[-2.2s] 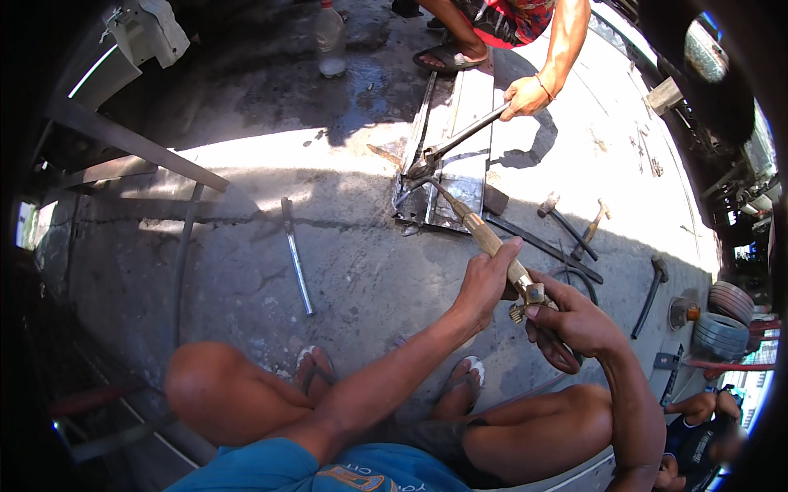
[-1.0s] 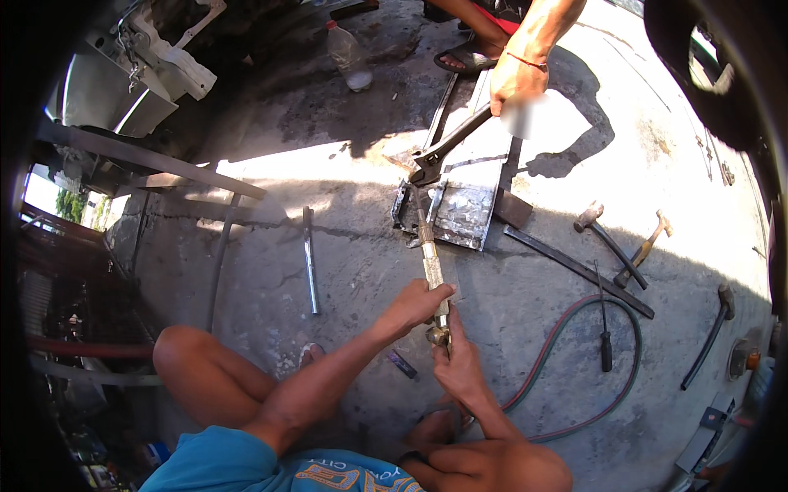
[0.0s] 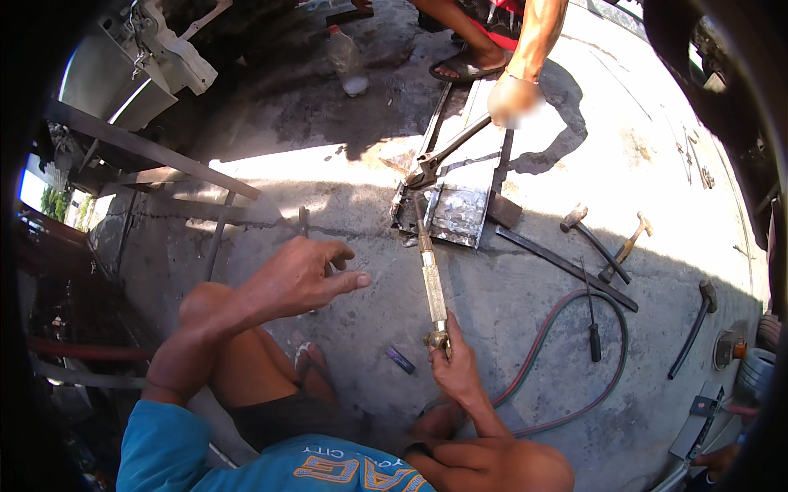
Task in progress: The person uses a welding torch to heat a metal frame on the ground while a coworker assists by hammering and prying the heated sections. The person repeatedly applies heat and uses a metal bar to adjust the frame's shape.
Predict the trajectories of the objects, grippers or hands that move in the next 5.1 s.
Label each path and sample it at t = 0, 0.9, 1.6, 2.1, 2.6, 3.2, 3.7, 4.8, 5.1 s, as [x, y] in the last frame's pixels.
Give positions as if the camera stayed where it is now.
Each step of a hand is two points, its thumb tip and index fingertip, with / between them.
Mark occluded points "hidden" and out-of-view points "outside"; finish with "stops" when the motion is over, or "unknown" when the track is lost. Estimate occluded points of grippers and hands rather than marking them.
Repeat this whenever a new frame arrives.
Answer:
brass welding torch with hose: [433, 280] [408, 262] [379, 263] [381, 262] [378, 262] [384, 257] [387, 259] [383, 262] [383, 264]
long dark metal bar: [569, 266] [569, 266] [560, 266] [565, 268] [553, 263] [565, 270] [582, 307] [489, 254] [487, 245]
left hand: [365, 280]/[341, 260] [428, 272]/[422, 283] [396, 271]/[388, 273] [396, 273]/[389, 275] [397, 273]/[390, 275] [400, 273]/[392, 275] [403, 272]/[396, 276] [400, 274]/[391, 277] [400, 277]/[391, 280]
right hand: [437, 349]/[449, 310] [408, 353]/[432, 307] [628, 297]/[631, 295] [656, 283]/[657, 282] [620, 304]/[620, 292] [640, 321]/[644, 313] [631, 378]/[641, 373] [544, 316]/[553, 293] [549, 299]/[557, 276]

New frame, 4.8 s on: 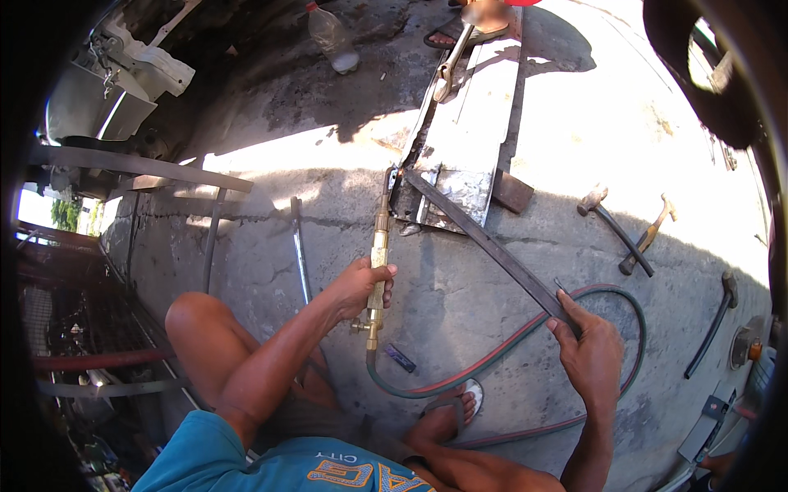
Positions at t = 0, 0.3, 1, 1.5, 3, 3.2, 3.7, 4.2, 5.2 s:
long dark metal bar: [495, 248] [492, 239] [489, 241] [486, 241] [481, 239] [476, 247] [470, 253] [470, 255] [451, 268]
right hand: [556, 324]/[568, 296] [561, 306]/[572, 278] [552, 306]/[561, 283] [550, 308]/[557, 288] [546, 310]/[558, 299] [533, 322]/[547, 321] [513, 336]/[538, 352] [512, 334]/[538, 353] [473, 357]/[489, 375]

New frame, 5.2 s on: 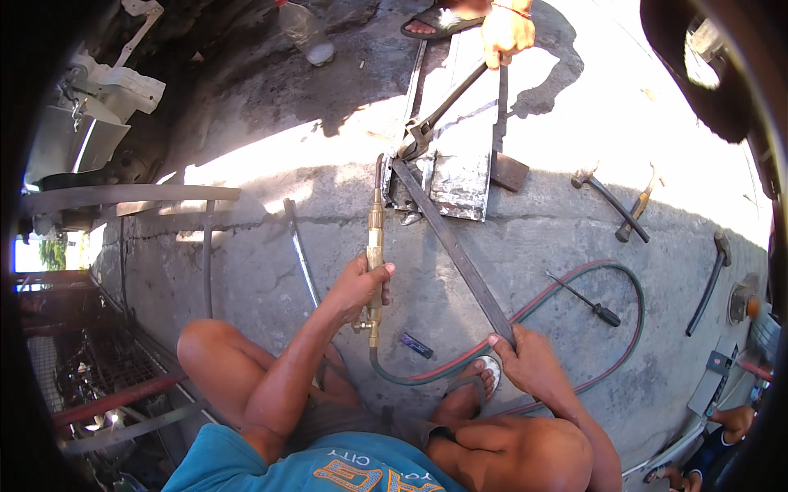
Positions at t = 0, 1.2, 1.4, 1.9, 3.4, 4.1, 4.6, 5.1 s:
long dark metal bar: [458, 253] [424, 266] [421, 259] stops
right hand: [492, 338]/[507, 353] [433, 359]/[439, 363] [428, 351]/[433, 352] [437, 350]/[456, 351] [434, 349]/[447, 351] [439, 353]/[445, 355] stops

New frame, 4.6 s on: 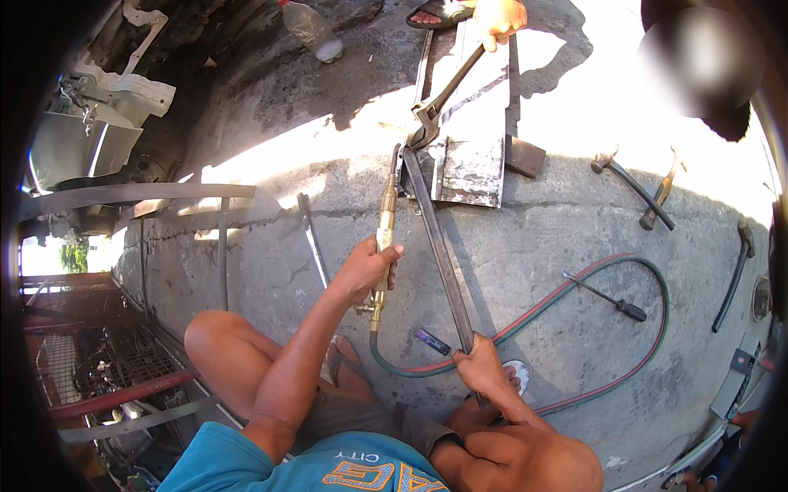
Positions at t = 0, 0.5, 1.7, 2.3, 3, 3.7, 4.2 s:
right hand: [456, 350]/[462, 352] [456, 350]/[461, 350] [455, 351]/[457, 347] [461, 350]/[469, 341] [467, 333]/[464, 355] [463, 334]/[460, 351] [458, 330]/[453, 354]

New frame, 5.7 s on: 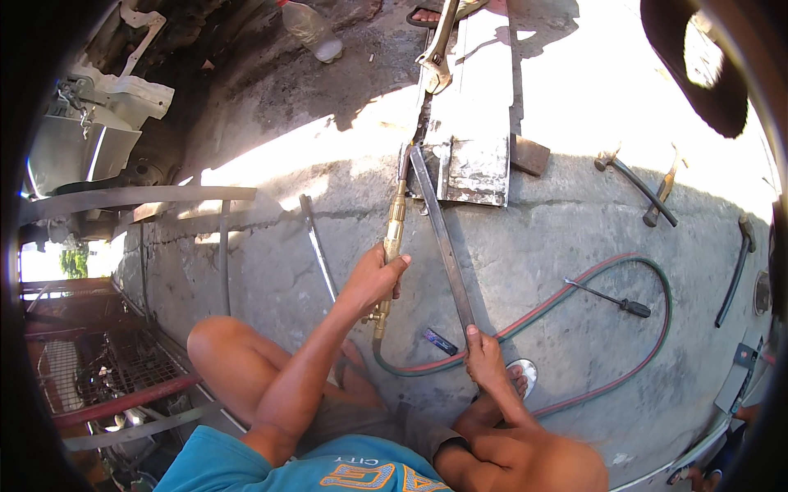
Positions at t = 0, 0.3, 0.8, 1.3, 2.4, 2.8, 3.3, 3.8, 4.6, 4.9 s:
brass welding torch with hose: [392, 242] [388, 245] [381, 249] [383, 251] [388, 249] [387, 253] [385, 259] [385, 253] [391, 246] [383, 250]
left hand: [408, 257]/[399, 263] [409, 259]/[397, 262] [401, 264]/[391, 269] [402, 270]/[393, 273] [404, 263]/[396, 270] [403, 269]/[394, 274] [404, 277]/[397, 281] [403, 272]/[395, 276] [407, 264]/[399, 268] [401, 265]/[394, 269]
right hand: [472, 328]/[469, 351] [482, 331]/[475, 357] [478, 329]/[481, 346] [470, 345]/[485, 335] [474, 340]/[489, 316] [470, 336]/[488, 315] [481, 352]/[497, 325] [474, 343]/[490, 317] [473, 336]/[486, 309] [465, 352]/[485, 317]

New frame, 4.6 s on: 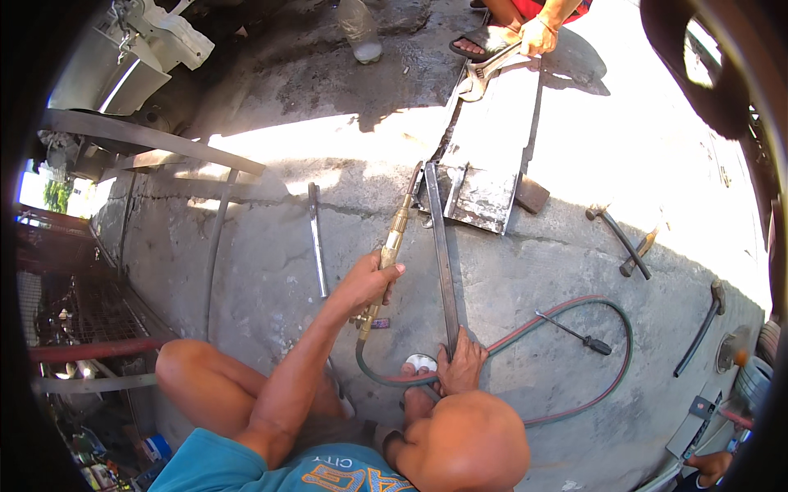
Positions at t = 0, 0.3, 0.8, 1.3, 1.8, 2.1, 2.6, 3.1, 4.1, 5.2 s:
long dark metal bar: [445, 261] [440, 261] [442, 276] [444, 269] [461, 291] [446, 270] [447, 270] [458, 289] [443, 269] [450, 256]
right hand: [447, 346]/[464, 323] [438, 360]/[461, 330] [446, 366]/[464, 336] [448, 357]/[459, 358] [462, 370]/[478, 361] [452, 362]/[464, 360] [443, 353]/[454, 362] [454, 370]/[462, 363] [446, 351]/[458, 352] [447, 342]/[459, 344]

